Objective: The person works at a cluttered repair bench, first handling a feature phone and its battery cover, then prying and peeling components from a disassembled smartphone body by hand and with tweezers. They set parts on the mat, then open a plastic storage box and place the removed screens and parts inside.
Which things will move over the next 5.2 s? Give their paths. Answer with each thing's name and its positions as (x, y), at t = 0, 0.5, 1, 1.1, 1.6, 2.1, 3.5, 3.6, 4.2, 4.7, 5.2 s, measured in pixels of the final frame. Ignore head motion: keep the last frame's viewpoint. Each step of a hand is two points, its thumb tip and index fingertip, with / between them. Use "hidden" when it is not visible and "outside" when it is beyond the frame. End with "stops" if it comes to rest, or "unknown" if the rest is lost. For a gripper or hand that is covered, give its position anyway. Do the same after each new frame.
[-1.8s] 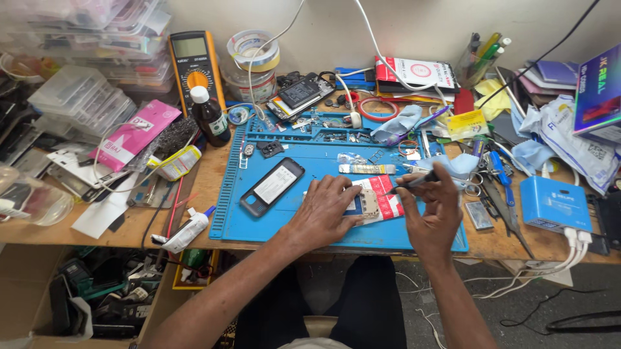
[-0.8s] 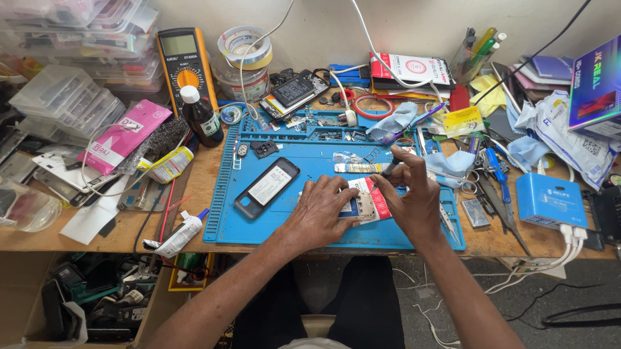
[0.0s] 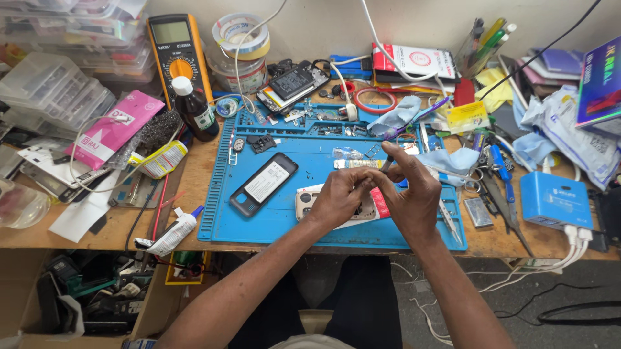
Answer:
left hand: (376, 182)/(385, 175) (376, 180)/(370, 171) (383, 184)/(377, 170) (380, 183)/(375, 156) (379, 183)/(371, 163) (377, 180)/(366, 159) (378, 178)/(367, 158) (381, 181)/(365, 161) (381, 181)/(375, 150) (366, 187)/(372, 171) (366, 193)/(368, 187)
right hand: (371, 174)/(388, 142) (373, 176)/(386, 139) (380, 174)/(388, 145) (381, 173)/(390, 141) (378, 173)/(387, 142) (374, 172)/(386, 140) (373, 180)/(390, 139) (371, 177)/(388, 142) (378, 175)/(388, 136) (380, 177)/(391, 137) (385, 179)/(408, 134)

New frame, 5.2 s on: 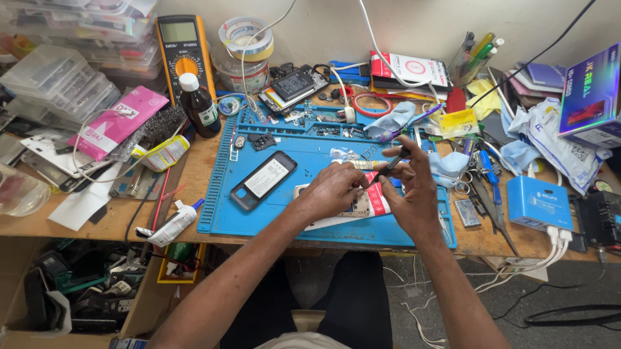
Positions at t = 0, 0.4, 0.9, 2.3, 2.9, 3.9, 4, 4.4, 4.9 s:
gold feature phone body: (336, 202) (336, 202) (336, 202) (328, 187) (331, 190) (335, 194) stops
black precision screwdriver: (388, 168) (424, 163) (434, 177) (481, 188) (474, 192) stops
left hand: (361, 194)/(363, 189) (353, 176)/(350, 174) (300, 166)/(310, 162) (316, 146)/(316, 138) (326, 142)/(330, 153) (330, 142)/(337, 154) stops
right hand: (380, 180)/(402, 137) (407, 173)/(459, 141) (422, 183)/(457, 145) (476, 192)/(484, 182) (346, 222)/(344, 208) (347, 225)/(344, 205) (347, 226)/(344, 202) (345, 224)/(344, 195) (348, 217)/(349, 192)

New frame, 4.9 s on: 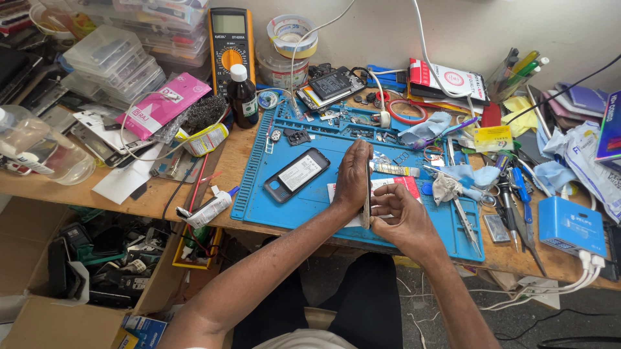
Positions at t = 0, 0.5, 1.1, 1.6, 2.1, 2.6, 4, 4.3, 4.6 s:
gold feature phone body: (368, 194) (370, 191) (372, 189) (370, 190) (374, 183) (378, 190) (382, 192) (384, 203) (382, 212)
left hand: (363, 142)/(371, 159) (355, 142)/(375, 156) (359, 140)/(382, 147) (366, 144)/(381, 155) (382, 194)/(378, 136) (388, 198)/(386, 143) (380, 218)/(400, 169) (378, 228)/(395, 182) (398, 247)/(380, 179)
right hand: (373, 222)/(375, 197) (375, 185)/(382, 170) (387, 165)/(392, 145) (374, 200)/(379, 172) (379, 197)/(385, 156) (389, 190)/(394, 148) (403, 213)/(408, 173) (407, 217)/(406, 187) (404, 224)/(403, 203)

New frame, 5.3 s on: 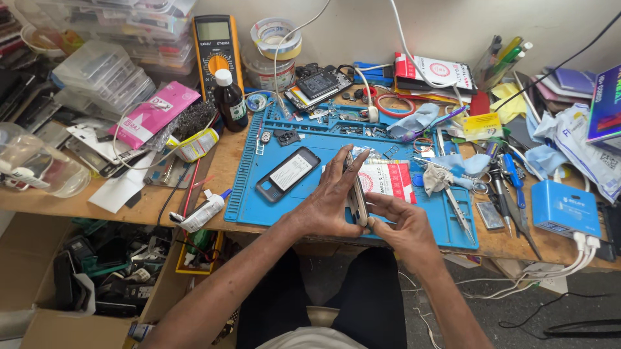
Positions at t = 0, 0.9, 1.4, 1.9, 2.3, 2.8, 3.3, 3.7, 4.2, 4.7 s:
gold feature phone body: (357, 196) (360, 194) (358, 191) (365, 186) (364, 171) (366, 171) (346, 155) (347, 159) (350, 169) (352, 177)
black phone front housing: hidden (365, 196) (364, 194) (372, 192) (376, 170) (381, 172) (456, 159) (449, 173) stops
left hand: (361, 231)/(366, 151) (364, 234)/(366, 150) (361, 232)/(358, 147) (366, 234)/(358, 140) (373, 193)/(369, 144) (367, 197)/(365, 150) (326, 150)/(352, 140) (328, 151)/(352, 145) (328, 157)/(355, 162) (330, 156)/(361, 163)
right hand: (370, 222)/(367, 195) (365, 189)/(360, 165) (354, 159)/(359, 143) (373, 153)/(369, 127) (383, 161)/(379, 132) (391, 164)/(388, 135) (494, 149)/(489, 130) (455, 175)/(462, 152) (347, 205)/(349, 172) (394, 148)/(388, 140)

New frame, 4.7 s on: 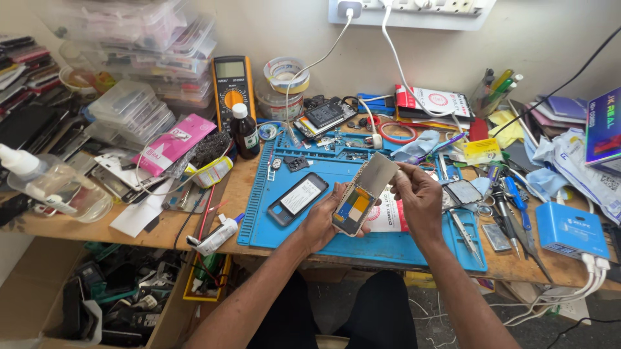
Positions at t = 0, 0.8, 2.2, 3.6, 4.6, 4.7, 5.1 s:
gold feature phone body: (358, 202) (365, 201) (365, 225) stops
left hand: (337, 182)/(367, 187) (349, 201)/(354, 180) outside outside outside outside (72, 263)/(24, 236)
right hand: (398, 173)/(392, 166) (377, 221)/(377, 202) (435, 249)/(430, 241) (428, 247)/(425, 237) (434, 243)/(428, 233) (437, 243)/(431, 236) (434, 237)/(428, 228)

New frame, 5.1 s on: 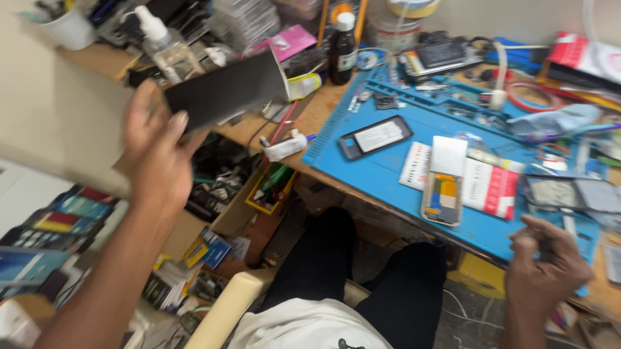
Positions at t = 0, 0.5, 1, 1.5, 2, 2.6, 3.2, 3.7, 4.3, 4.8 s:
gold feature phone body: (444, 188) (444, 188) (453, 204) stops
black smartphone: (227, 91) (279, 61) stops
metal tweezers: (570, 223) (570, 223) (570, 223) (583, 247) outside (505, 271) (469, 252) (461, 249) (447, 249) (466, 251)
left hand: (179, 129)/(153, 96) (264, 71)/(254, 46) (415, 207)/(473, 164) (424, 216)/(442, 178) (427, 220)/(441, 183) (426, 223)/(437, 188) stops
right hand: (528, 238)/(524, 225) (516, 235)/(520, 221) (449, 237)/(478, 200) (573, 282)/(594, 265) outside (484, 258)/(479, 237) (452, 246)/(456, 227) (445, 244)/(452, 227) (437, 242)/(443, 227) (451, 238)/(459, 225)

